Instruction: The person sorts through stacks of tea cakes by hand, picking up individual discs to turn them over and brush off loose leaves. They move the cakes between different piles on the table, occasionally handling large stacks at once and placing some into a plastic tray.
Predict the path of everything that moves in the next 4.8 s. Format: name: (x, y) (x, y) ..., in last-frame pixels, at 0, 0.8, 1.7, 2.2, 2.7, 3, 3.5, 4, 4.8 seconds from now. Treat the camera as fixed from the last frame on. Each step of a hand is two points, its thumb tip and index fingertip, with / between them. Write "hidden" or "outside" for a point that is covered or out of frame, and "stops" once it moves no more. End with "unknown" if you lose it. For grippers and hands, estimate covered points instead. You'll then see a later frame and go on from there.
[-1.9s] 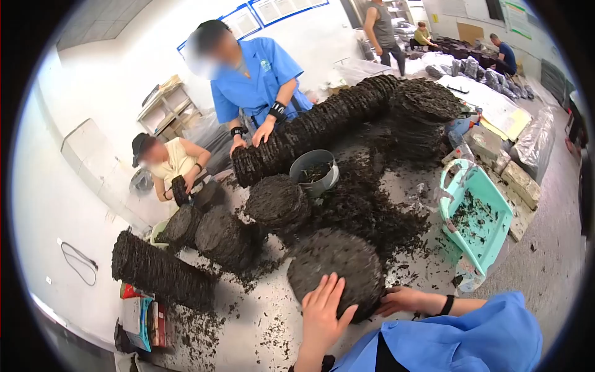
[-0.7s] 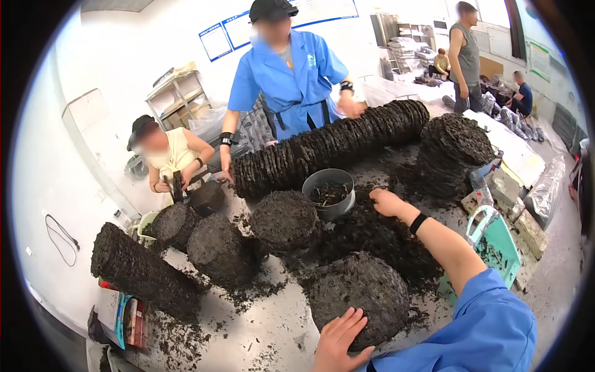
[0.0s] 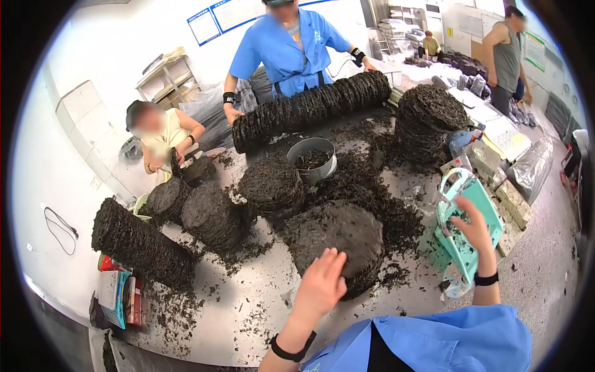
stack of dark tea cakes: (337, 249) (338, 252) (335, 254) (337, 250) (331, 250) (329, 240) stops
dark round tea cake: hidden (245, 284) (245, 284) (245, 284) (259, 288) (264, 302) (269, 305) (262, 273) hidden
left hand: (338, 278)/(337, 253) (333, 296)/(310, 263) (322, 294)/(297, 268) (338, 292)/(325, 262) (290, 314)/(270, 300) (294, 331)/(277, 318) (297, 335)/(281, 321) (290, 296)/(276, 274) (229, 280)/(226, 275)
right hand: (455, 220)/(456, 201) (367, 239)/(364, 219) (366, 232)/(361, 217) (374, 237)/(364, 218) (355, 266)/(347, 250) (309, 314)/(303, 310) (299, 308)/(300, 306) (455, 238)/(457, 232) (364, 228)/(359, 212)

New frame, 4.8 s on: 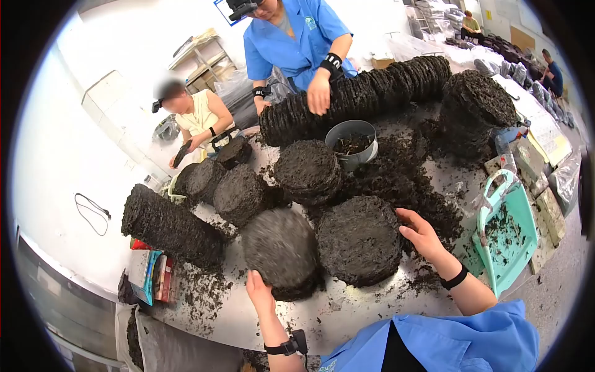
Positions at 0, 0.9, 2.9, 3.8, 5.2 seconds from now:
dark round tea cake: (279, 247) (284, 265) hidden hidden hidden
left hand: (256, 270)/(254, 264) (374, 287)/(376, 260) unknown
right hand: (401, 229)/(397, 210) (339, 224)/(337, 221) unknown

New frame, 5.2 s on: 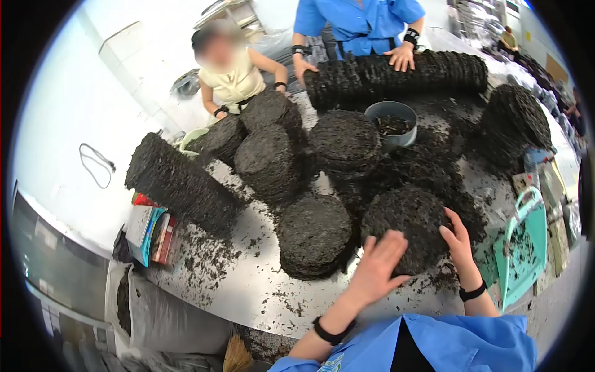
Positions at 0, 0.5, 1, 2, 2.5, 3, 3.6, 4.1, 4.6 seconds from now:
dark round tea cake: (405, 228) (307, 214) (315, 226) hidden hidden hidden hidden hidden hidden
dark round tea cake: hidden hidden hidden (407, 230) (259, 217) (283, 222) (295, 227) (297, 227) (318, 229)
left hand: (402, 274)/(397, 238) (275, 235)/(278, 229) (403, 268)/(404, 239) (385, 274)/(403, 250) (244, 249)/(243, 240) (271, 253)/(277, 242) (279, 255)/(286, 245) (268, 252)/(261, 244) (420, 276)/(418, 239)
right hand: (442, 228)/(445, 207) (446, 233)/(441, 210) (447, 229)/(446, 202) (448, 232)/(446, 211) (449, 227)/(447, 213) (400, 231)/(396, 224) (336, 228)/(336, 228) (441, 252)/(445, 248) (460, 244)/(456, 227)

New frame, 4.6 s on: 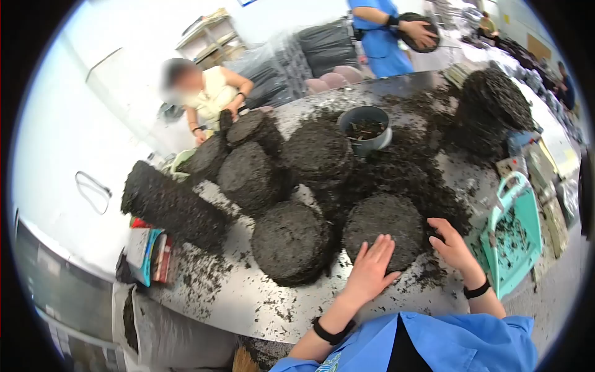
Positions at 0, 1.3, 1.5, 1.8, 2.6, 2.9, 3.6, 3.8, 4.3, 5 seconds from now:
stack of dark tea cakes: (385, 234) (383, 230) (388, 235) (387, 233) (393, 232) (401, 237) stops
dark round tea cake: (384, 231) (382, 227) (345, 202) (288, 230) (291, 236) hidden hidden hidden hidden hidden
dark round tea cake: hidden hidden hidden hidden (381, 226) (313, 208) (301, 235) hidden hidden hidden
dark round tea cake: hidden hidden hidden hidden hidden hidden (353, 204) (278, 221) (291, 234) (291, 234)
left hand: (397, 276)/(391, 240) (384, 265)/(385, 241) (327, 244)/(325, 234) (256, 246)/(246, 238) (378, 263)/(372, 240) (280, 246)/(286, 233) (348, 239)/(342, 225) (246, 243)/(248, 234) (388, 267)/(400, 247) (387, 268)/(401, 251)
right hand: (436, 241)/(431, 224) (416, 243)/(420, 218) (419, 238)/(426, 214) (425, 238)/(427, 221) (416, 240)/(406, 226) (439, 242)/(421, 233) (434, 244)/(436, 225) (434, 239)/(434, 226) (431, 246)/(437, 227) (471, 236)/(472, 243)

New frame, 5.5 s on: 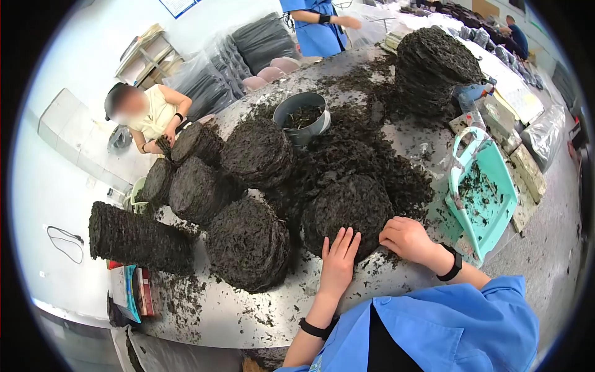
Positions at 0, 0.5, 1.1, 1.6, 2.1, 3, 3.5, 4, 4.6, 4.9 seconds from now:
stack of dark tea cakes: (348, 221) (339, 236) (339, 223) (352, 209) (351, 205) (374, 192) (359, 197) (377, 187) (391, 182) (407, 176)
dark round tea cake: (348, 217) (333, 196) (235, 237) (235, 237) hidden hidden hidden hidden hidden hidden
dark round tea cake: hidden hidden (338, 220) (269, 196) (238, 229) hidden hidden hidden hidden hidden
dark round tea cake: hidden hidden hidden hidden hidden hidden (344, 201) (315, 181) (245, 233) hidden
dark round tea cake: hidden hidden hidden hidden hidden hidden hidden hidden (330, 172) (241, 232)
left hand: (349, 254)/(358, 233) (300, 245)/(293, 228) (361, 255)/(340, 231) (268, 253)/(264, 241) (338, 254)/(332, 239) (369, 249)/(347, 220) (373, 241)/(352, 203) (303, 220)/(289, 201) (330, 213)/(317, 195) (338, 217)/(332, 194)
right hand: (386, 243)/(385, 240) (421, 208)/(416, 214) (391, 215)/(387, 213) (389, 212)/(369, 203) (396, 211)/(369, 201) (392, 223)/(386, 193) (386, 223)/(373, 196) (407, 204)/(390, 186) (417, 191)/(402, 179) (416, 203)/(415, 181)

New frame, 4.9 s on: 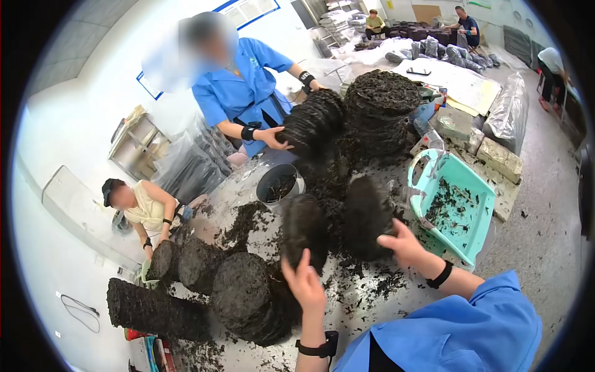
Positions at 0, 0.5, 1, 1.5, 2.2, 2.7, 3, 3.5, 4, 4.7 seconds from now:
stack of dark tea cakes: (366, 219) (334, 236) (352, 234) hidden hidden hidden hidden hidden hidden hidden
dark round tea cake: (304, 235) (307, 234) (299, 250) (288, 281) (280, 305) (275, 322) stops
left hand: (312, 268)/(303, 252) (345, 268)/(316, 251) (300, 267)/(295, 260) (273, 305)/(245, 293) unknown
right hand: (376, 240)/(375, 222) (356, 249)/(351, 235) (389, 212)/(381, 207) (342, 237)/(334, 232) (237, 301)/(233, 297) (231, 301)/(232, 298) (227, 302)/(229, 298) (229, 304)/(229, 300) (228, 309)/(227, 306) (232, 304)/(230, 302)

